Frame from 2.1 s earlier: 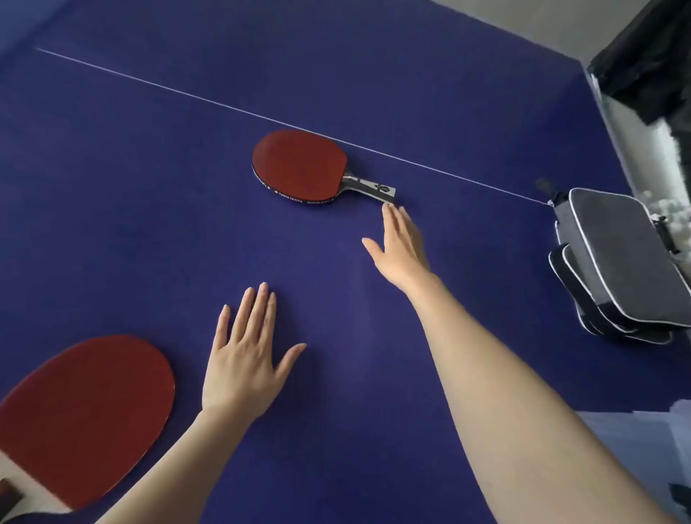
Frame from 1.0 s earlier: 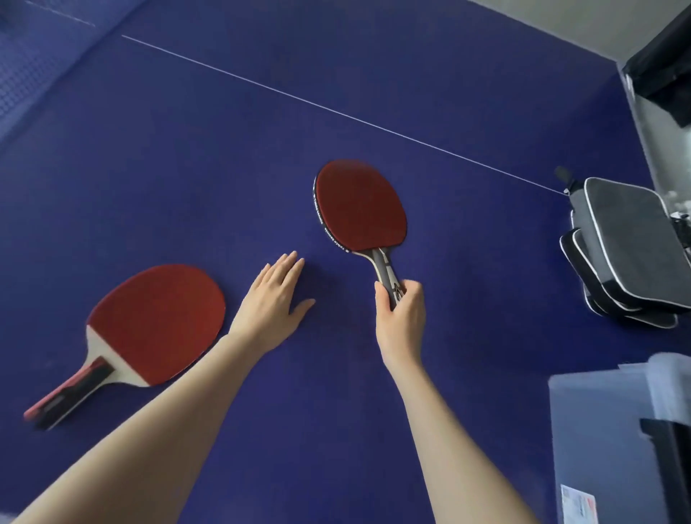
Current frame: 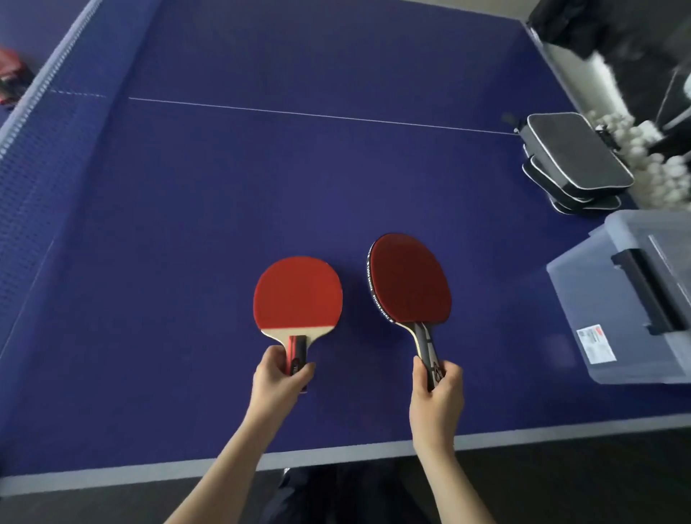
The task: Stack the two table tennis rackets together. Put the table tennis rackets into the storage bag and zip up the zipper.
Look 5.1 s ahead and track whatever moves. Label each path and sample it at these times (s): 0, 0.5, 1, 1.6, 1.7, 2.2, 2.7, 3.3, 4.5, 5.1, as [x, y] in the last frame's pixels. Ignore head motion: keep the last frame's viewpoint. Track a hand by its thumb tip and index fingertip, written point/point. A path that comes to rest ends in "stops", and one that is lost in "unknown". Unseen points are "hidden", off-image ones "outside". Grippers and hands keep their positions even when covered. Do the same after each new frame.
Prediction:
red racket with gray-black handle: [412, 292] [370, 298] [347, 310] [345, 310] [343, 309] [213, 307] [124, 318] [118, 319] stops
red racket with red-black handle: [298, 306] [323, 317] [335, 319] [336, 315] [332, 316] [213, 314] hidden hidden hidden hidden
left hand: [313, 371]/[296, 371] [344, 355]/[351, 367] [345, 352]/[353, 370] [361, 356]/[347, 353] [357, 359]/[343, 353] [207, 363]/[195, 357] [113, 374]/[112, 365] [102, 378]/[101, 391] [384, 364]/[370, 306] outside/[685, 292]
right hand: [416, 360]/[426, 368] [378, 356]/[390, 363] [343, 384]/[361, 375] [369, 316]/[386, 299] [364, 316]/[383, 298] [232, 316]/[261, 296] [143, 328]/[183, 310] [137, 335]/[181, 311] [453, 378]/[472, 331] outside

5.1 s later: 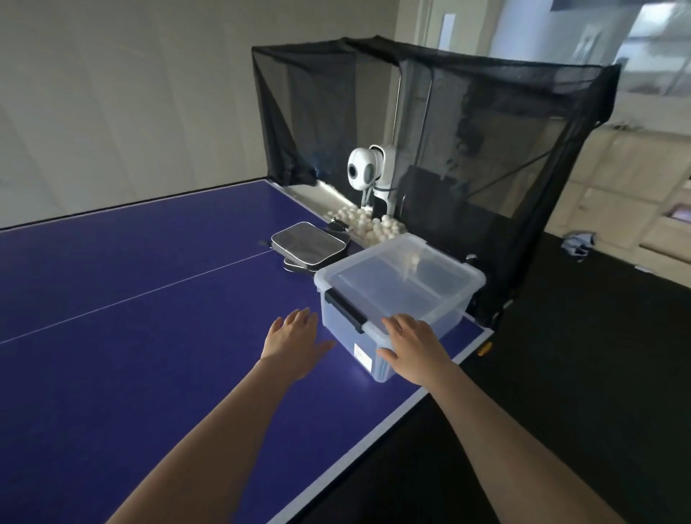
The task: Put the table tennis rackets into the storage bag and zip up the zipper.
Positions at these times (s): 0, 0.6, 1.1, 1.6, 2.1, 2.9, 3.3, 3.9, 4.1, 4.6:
gray zippered racket bag with white piping: [308, 244] [308, 244] [308, 244] [308, 244] [309, 255] [309, 233] [298, 213] [223, 321] [179, 412] outside
left hand: [333, 336]/[315, 307] [355, 268]/[338, 253] [336, 246]/[319, 241] [318, 247]/[299, 244] [298, 248]/[280, 258] [299, 225]/[284, 231] [285, 205]/[271, 210] [199, 326]/[179, 317] [149, 422]/[113, 412] outside
right hand: [378, 344]/[383, 316] [385, 268]/[388, 251] [368, 237]/[367, 228] [346, 234]/[346, 226] [323, 236]/[327, 231] [321, 214]/[326, 208] [319, 200]/[320, 188] [234, 248]/[222, 236] [143, 308]/[131, 307] [3, 419]/[2, 416]

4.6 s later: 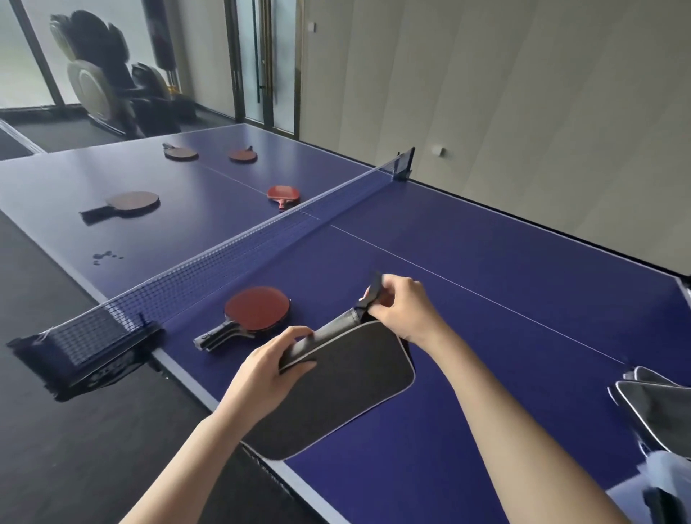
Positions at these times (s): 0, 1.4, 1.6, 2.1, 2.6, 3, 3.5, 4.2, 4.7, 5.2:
gray zippered racket bag with white piping: [329, 384] [323, 289] [329, 299] [349, 300] [340, 294] [330, 289] [333, 296] [356, 315] [354, 312] [349, 338]
left hand: [316, 365]/[313, 336] [311, 261]/[315, 252] [320, 270]/[323, 262] [331, 272]/[328, 268] [311, 277]/[300, 283] [304, 282]/[291, 292] [309, 285]/[298, 291] [338, 298]/[328, 293] [364, 315]/[365, 307] [298, 317]/[303, 308]
right hand: [366, 304]/[367, 303] [403, 295]/[400, 293] [411, 311]/[407, 308] [396, 339]/[393, 337] [362, 352]/[361, 346] [322, 344]/[321, 337] [340, 331]/[338, 336] [392, 329]/[379, 339] [363, 326]/[352, 331] [415, 370]/[414, 382]

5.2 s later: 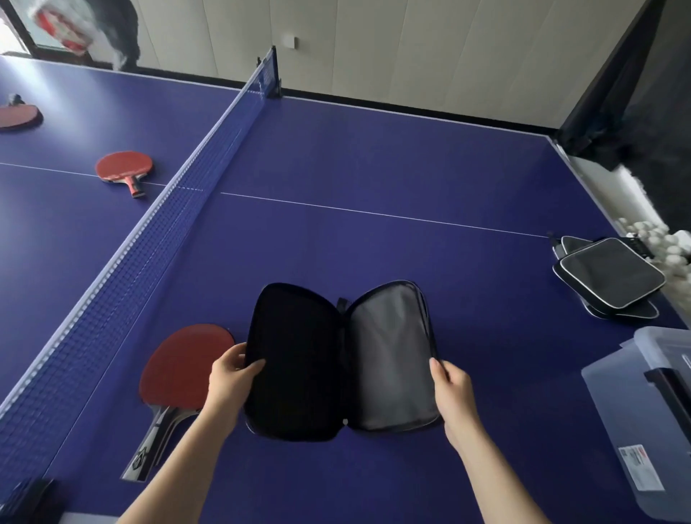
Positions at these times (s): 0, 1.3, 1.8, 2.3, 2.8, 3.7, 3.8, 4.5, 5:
red racket with gray-black handle: [181, 378] [181, 378] [181, 378] [181, 378] [183, 377] [192, 362] [212, 358] [400, 370] [410, 360]
red racket with red-black handle: hidden hidden hidden hidden hidden [194, 371] [214, 367] [389, 376] [396, 370]
gray zippered racket bag with white piping: [343, 362] [348, 383] stops
left hand: [262, 365]/[262, 349] [323, 427]/[309, 368] [323, 417]/[305, 367] [229, 386]/[205, 364] [168, 371]/[144, 365] [188, 355]/[176, 350] [205, 351]/[192, 346] [374, 372]/[367, 364] [382, 364]/[374, 360]
right hand: [432, 363]/[446, 384] [389, 413]/[390, 375] [388, 410]/[390, 372] [339, 376]/[355, 353] [219, 376]/[245, 363] [232, 364]/[250, 356] [249, 362]/[264, 354] [423, 372]/[429, 364] [427, 360]/[436, 352]

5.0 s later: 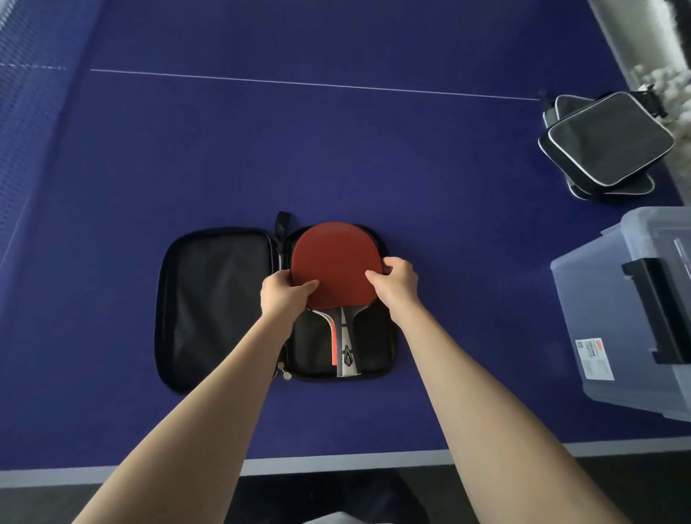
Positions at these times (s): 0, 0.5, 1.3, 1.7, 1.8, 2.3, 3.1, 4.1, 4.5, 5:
red racket with gray-black handle: [339, 278] [335, 279] [320, 281] [320, 281] [320, 281] hidden hidden hidden hidden hidden
gray zippered racket bag with white piping: [276, 307] [276, 307] [282, 308] [266, 306] [262, 305] [314, 294] [344, 302] [355, 303] [311, 267] [249, 243]
left hand: [315, 281]/[306, 278] [318, 282]/[301, 280] [178, 332]/[158, 327] [173, 345]/[162, 312] [206, 344]/[195, 307] [264, 320]/[263, 303] [316, 293]/[296, 296] [338, 286]/[316, 277] [285, 258]/[263, 268] [230, 237]/[206, 261]
right hand: [370, 270]/[384, 259] [372, 272]/[385, 260] [382, 306]/[393, 294] [311, 296]/[313, 285] [272, 285]/[273, 282] [351, 279]/[364, 279] [399, 296]/[396, 288] [410, 294]/[413, 282] [389, 329]/[400, 324] [263, 330]/[296, 333]

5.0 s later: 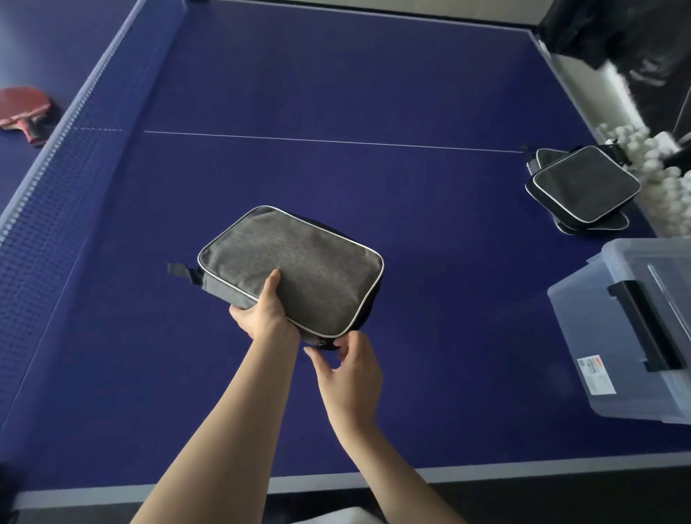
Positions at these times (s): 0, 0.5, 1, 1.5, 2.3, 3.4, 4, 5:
gray zippered racket bag with white piping: [292, 271] [275, 266] [280, 275] [289, 299] [292, 354] [286, 358] [292, 358] [254, 367]
left hand: [277, 266]/[252, 288] [258, 262]/[235, 285] [256, 268]/[233, 276] [265, 291]/[244, 282] [285, 343]/[282, 302] [276, 354]/[278, 313] [295, 350]/[297, 310] [236, 366]/[217, 334]
right hand: [307, 344]/[334, 347] [317, 347]/[320, 355] [376, 321]/[376, 325] [381, 316]/[379, 315] [395, 293]/[393, 289] [382, 307]/[371, 315] [380, 276]/[377, 280] [300, 345]/[315, 308]

